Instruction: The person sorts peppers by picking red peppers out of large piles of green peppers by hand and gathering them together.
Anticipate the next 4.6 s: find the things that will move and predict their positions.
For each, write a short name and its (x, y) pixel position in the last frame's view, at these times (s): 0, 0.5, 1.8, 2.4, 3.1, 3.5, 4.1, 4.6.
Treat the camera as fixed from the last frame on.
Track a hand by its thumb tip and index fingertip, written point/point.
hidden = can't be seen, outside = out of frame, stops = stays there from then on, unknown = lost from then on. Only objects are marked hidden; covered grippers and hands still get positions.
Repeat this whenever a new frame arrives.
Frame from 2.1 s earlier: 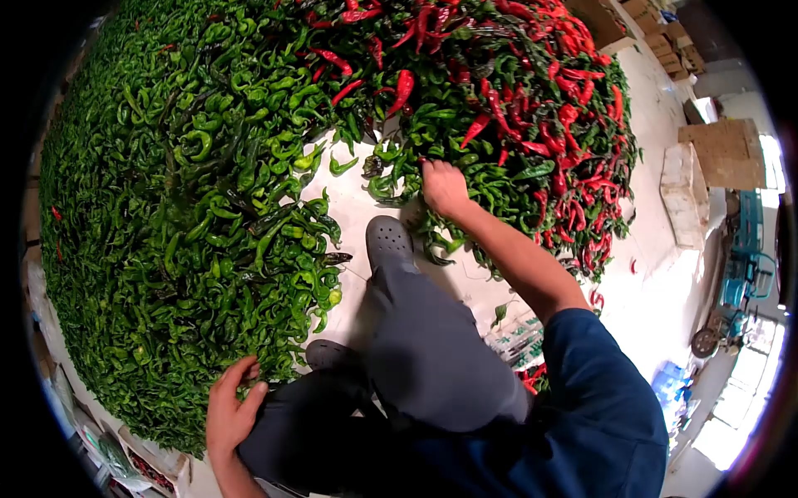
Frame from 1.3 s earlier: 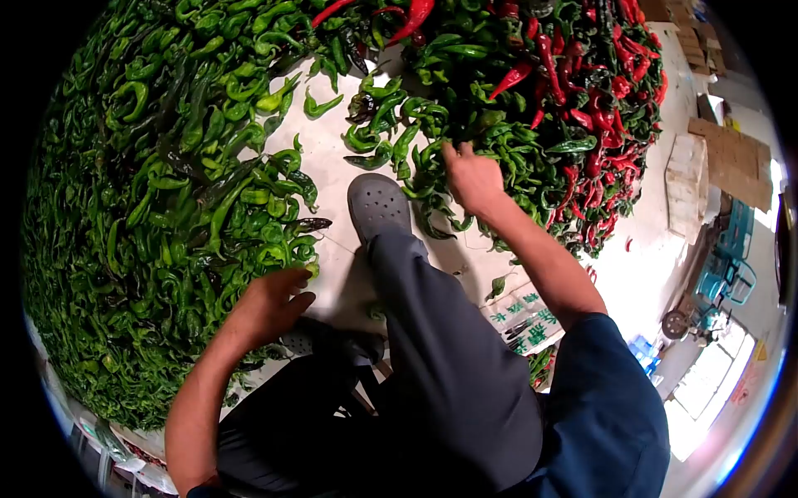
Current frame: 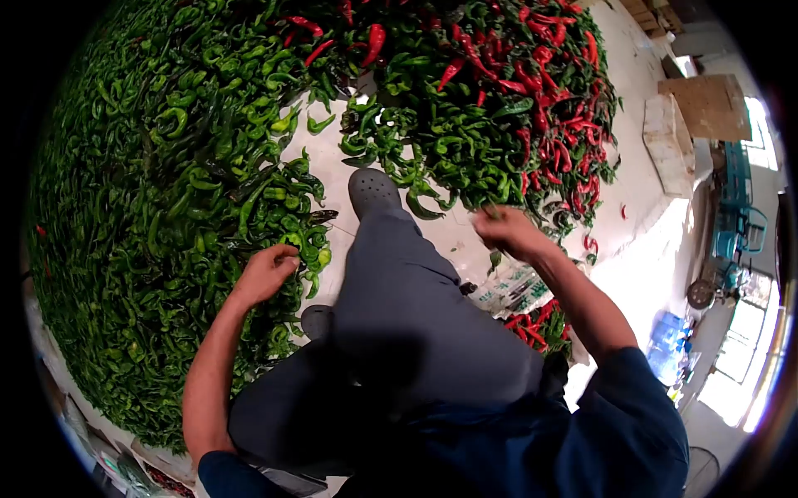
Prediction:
left hand: (296, 261)/(293, 253) (266, 245)/(269, 243) (287, 251)/(287, 249) stops
right hand: (478, 224)/(481, 230) (368, 107)/(363, 115) (565, 334)/(563, 327) (375, 131)/(375, 129) (558, 320)/(559, 315) (438, 209)/(442, 197) (379, 132)/(392, 134) (344, 143)/(349, 149)

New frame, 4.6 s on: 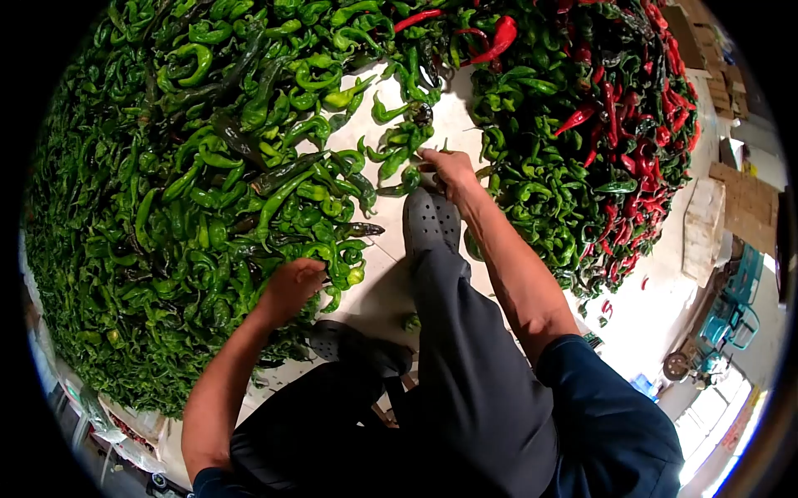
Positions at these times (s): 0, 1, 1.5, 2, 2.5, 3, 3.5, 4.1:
white woven sack with green print: (540, 349) (540, 349) (562, 370) (600, 385) stops
left hand: (321, 277)/(322, 272) (316, 295)/(313, 272) (291, 444)/(281, 404) (260, 476)/(243, 439) outside unknown
right hand: (420, 151)/(422, 160) (604, 320)/(604, 318) (580, 390)/(584, 385) (562, 394)/(555, 367) outside outside (450, 352)/(446, 353) (473, 337)/(477, 317)

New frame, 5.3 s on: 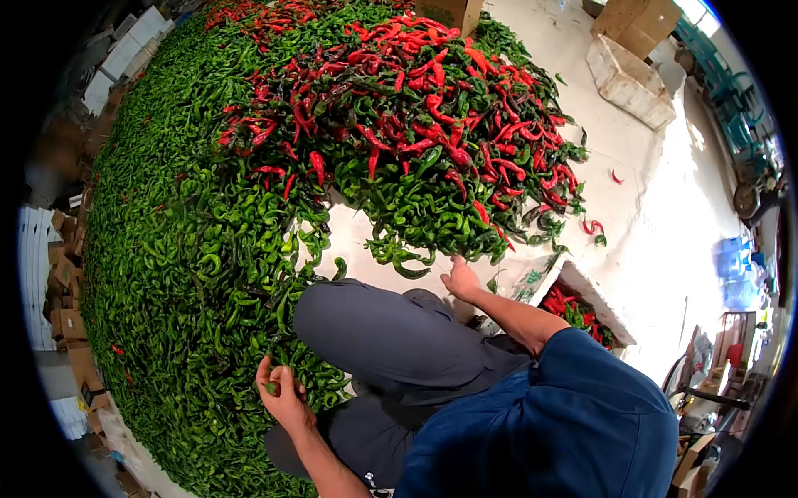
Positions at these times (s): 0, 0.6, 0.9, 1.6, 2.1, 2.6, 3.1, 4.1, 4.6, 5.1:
tapered red pepper with green stem: (273, 388) (284, 375) (258, 389) (228, 403) (234, 403) (234, 402) (234, 398) (235, 389) stops
bunch of red peppers: hidden hidden hidden hidden hidden (464, 170) (472, 166) (455, 150) (448, 151) (487, 152)
left hand: (281, 367)/(268, 359) (290, 356)/(289, 354) (264, 369)/(262, 366) (232, 391)/(233, 392) (240, 391)/(240, 391) (240, 390)/(239, 391) (239, 387)/(239, 387) (241, 380)/(240, 379) stops
right hand: (443, 276)/(455, 259) (444, 151)/(464, 125) (453, 143)/(462, 129) (475, 155)/(480, 146) (449, 179)/(462, 159) (465, 169)/(464, 162) (474, 151)/(460, 150) (436, 158)/(455, 135) (435, 158)/(448, 135) (483, 130)/(482, 123)

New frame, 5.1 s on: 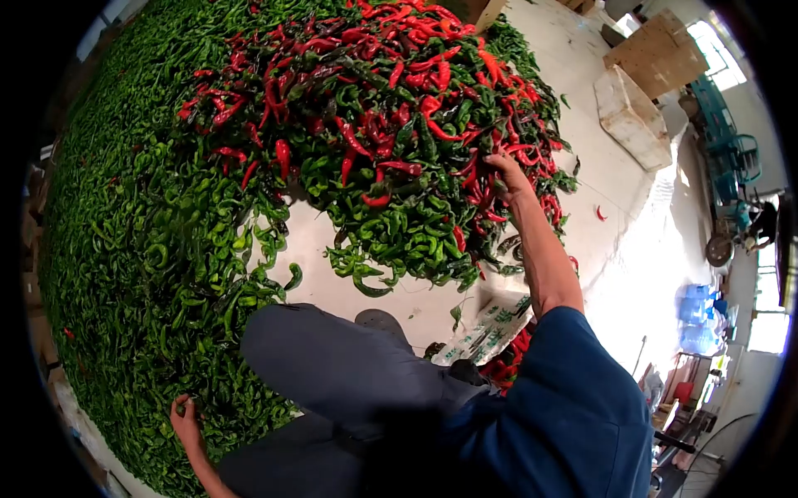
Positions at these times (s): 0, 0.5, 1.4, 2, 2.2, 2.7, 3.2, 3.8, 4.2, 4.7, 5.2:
tapered red pepper with green stem: (181, 408) (180, 405) (170, 447) hidden hidden hidden hidden hidden hidden hidden hidden
bunch of red peppers: (484, 182) (482, 190) (326, 268) (196, 429) (202, 435) (230, 431) (231, 412) (168, 427) (164, 410) (169, 394) (170, 402)
left hand: (188, 398)/(187, 396) (187, 394)/(185, 391) (161, 436)/(160, 425) (196, 446)/(189, 407) (210, 461)/(196, 415) (230, 432)/(212, 399) (230, 424)/(205, 382) (159, 438)/(137, 396) (155, 417)/(137, 384) (162, 402)/(145, 365) (162, 410)/(143, 372)
right hand: (486, 156)/(484, 145) (506, 183)/(469, 150) (341, 251)/(283, 211) (193, 449)/(176, 409) (201, 451)/(173, 405) (205, 444)/(190, 416) (201, 382)/(196, 355) (333, 264)/(343, 254) (327, 237)/(334, 225) (341, 219)/(340, 208) (366, 221)/(363, 215)

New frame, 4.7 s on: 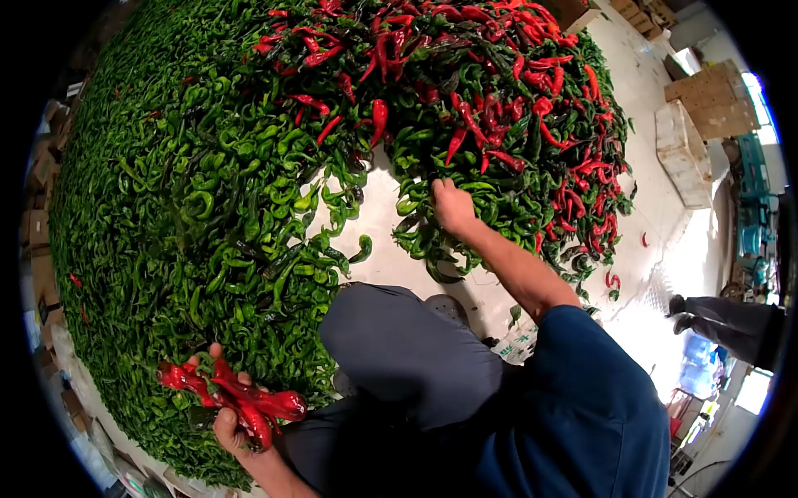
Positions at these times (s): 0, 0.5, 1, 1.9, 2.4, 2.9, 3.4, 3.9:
bunch of red peppers: (232, 396) (232, 405) (249, 439) (239, 397) (239, 408) (240, 398) (242, 392) (247, 386)
handful of red peppers: hidden hidden hidden (508, 168) (506, 161) (495, 153) (499, 139) (488, 132)
left hand: (228, 412)/(191, 354) (223, 419)/(189, 364) (242, 456)/(206, 400) (232, 408)/(198, 352) (233, 422)/(199, 369) (233, 409)/(199, 359) (236, 403)/(205, 353) (241, 395)/(207, 347)
right hand: (438, 199)/(438, 188) (476, 209)/(471, 202) (588, 374)/(590, 372) (505, 178)/(511, 162) (503, 164)/(512, 154) (490, 164)/(514, 154) (494, 136)/(517, 114) (480, 127)/(512, 111)

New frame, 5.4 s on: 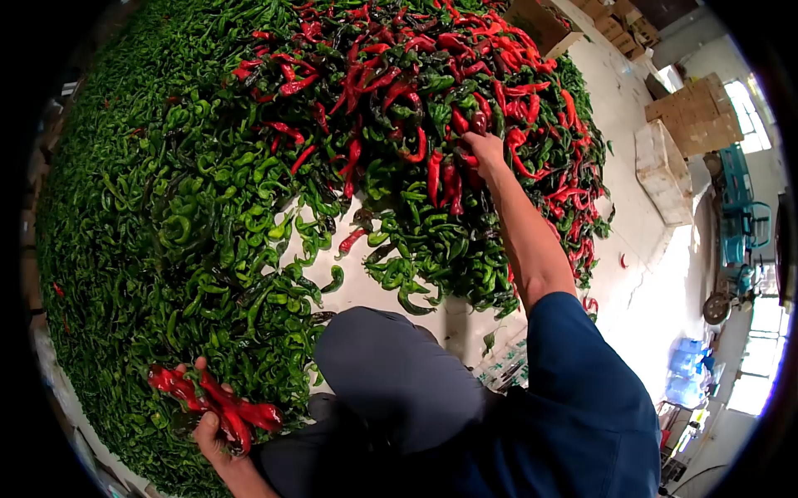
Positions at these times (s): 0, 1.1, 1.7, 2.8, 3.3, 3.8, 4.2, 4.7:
bunch of red peppers: (216, 401) (233, 384) (228, 413) outside outside outside outside outside
handful of red peppers: (471, 154) (475, 140) (447, 175) outside outside outside outside outside
left hand: (213, 415)/(180, 364) (231, 395)/(197, 345) (228, 428)/(193, 371) outside outside outside outside outside
right hand: (462, 133)/(462, 134) (467, 124)/(470, 116) (480, 197)/(441, 135) outside/(174, 495) outside/(159, 488) outside/(169, 489) outside/(179, 496) outside

